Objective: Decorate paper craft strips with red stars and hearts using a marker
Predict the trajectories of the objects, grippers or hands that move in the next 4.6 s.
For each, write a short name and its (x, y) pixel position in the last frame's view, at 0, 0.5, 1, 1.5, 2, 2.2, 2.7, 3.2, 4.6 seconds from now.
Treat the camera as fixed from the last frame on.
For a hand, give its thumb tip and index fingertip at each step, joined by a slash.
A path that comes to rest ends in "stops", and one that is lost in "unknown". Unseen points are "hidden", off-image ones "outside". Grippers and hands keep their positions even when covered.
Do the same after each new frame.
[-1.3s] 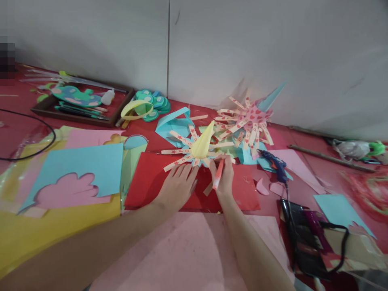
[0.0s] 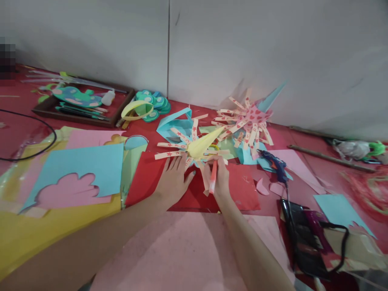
red marker: (220, 178) (218, 179) (211, 178) (211, 178) (218, 176) (216, 175) (213, 175) (214, 176) (222, 167)
left hand: (191, 171)/(187, 155) (181, 166)/(188, 156) (187, 164)/(184, 146) (194, 179)/(196, 178) (198, 182)/(199, 176) stops

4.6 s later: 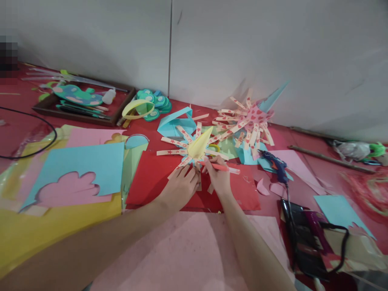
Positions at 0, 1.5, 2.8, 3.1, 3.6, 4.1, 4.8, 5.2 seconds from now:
red marker: (222, 167) (222, 168) (222, 167) (229, 167) (231, 167) stops
right hand: (205, 159)/(209, 166) (205, 159)/(209, 167) (216, 160)/(219, 154) (224, 156)/(224, 157) (225, 157)/(225, 156) (226, 158)/(225, 155) (228, 159)/(225, 156) (229, 160)/(226, 155)

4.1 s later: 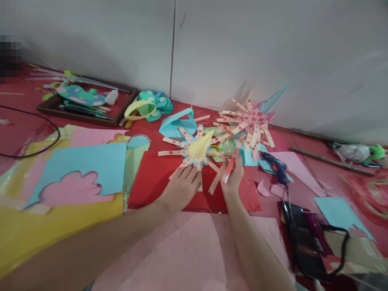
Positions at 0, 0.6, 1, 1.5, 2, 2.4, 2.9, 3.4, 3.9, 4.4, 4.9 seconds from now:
red marker: (229, 170) (229, 171) (230, 171) (231, 171) (232, 172) (232, 173) (232, 173) (216, 173) (214, 174) (213, 174) (230, 176)

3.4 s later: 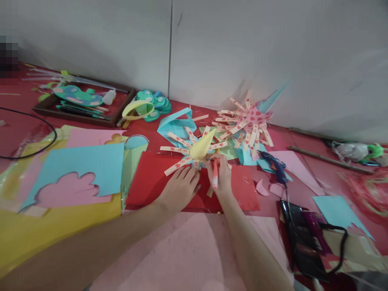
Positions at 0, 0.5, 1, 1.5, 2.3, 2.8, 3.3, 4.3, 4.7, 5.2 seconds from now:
red marker: (215, 173) (213, 174) (212, 173) (229, 176) (222, 169) (222, 169) (222, 169) (227, 174) (214, 176) (209, 176)
left hand: (198, 183)/(199, 172) (198, 183)/(199, 172) (198, 183)/(198, 175) (196, 189)/(198, 181) stops
right hand: (210, 161)/(210, 160) (207, 162)/(207, 160) (204, 163)/(206, 160) (216, 159)/(206, 165) (206, 159)/(212, 171) (206, 159)/(212, 171) (205, 160)/(212, 172) (216, 158)/(213, 160) (209, 159)/(207, 162) (203, 162)/(201, 163)

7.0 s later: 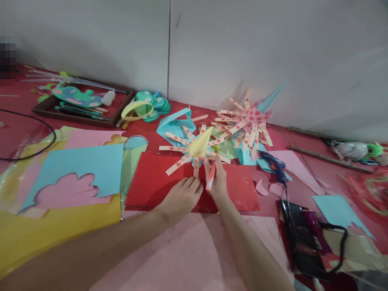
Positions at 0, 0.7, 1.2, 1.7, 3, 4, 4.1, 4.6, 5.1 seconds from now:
red marker: (211, 176) (211, 176) (226, 174) (223, 171) (218, 172) stops
left hand: (195, 190)/(199, 186) (193, 191)/(196, 190) (192, 192)/(195, 192) (193, 194)/(195, 194) (191, 193)/(195, 192) stops
right hand: (206, 161)/(204, 161) (206, 161)/(205, 162) (214, 160)/(204, 162) (202, 162)/(207, 174) (203, 165)/(209, 176) (198, 166)/(206, 178) (198, 166)/(206, 178) stops

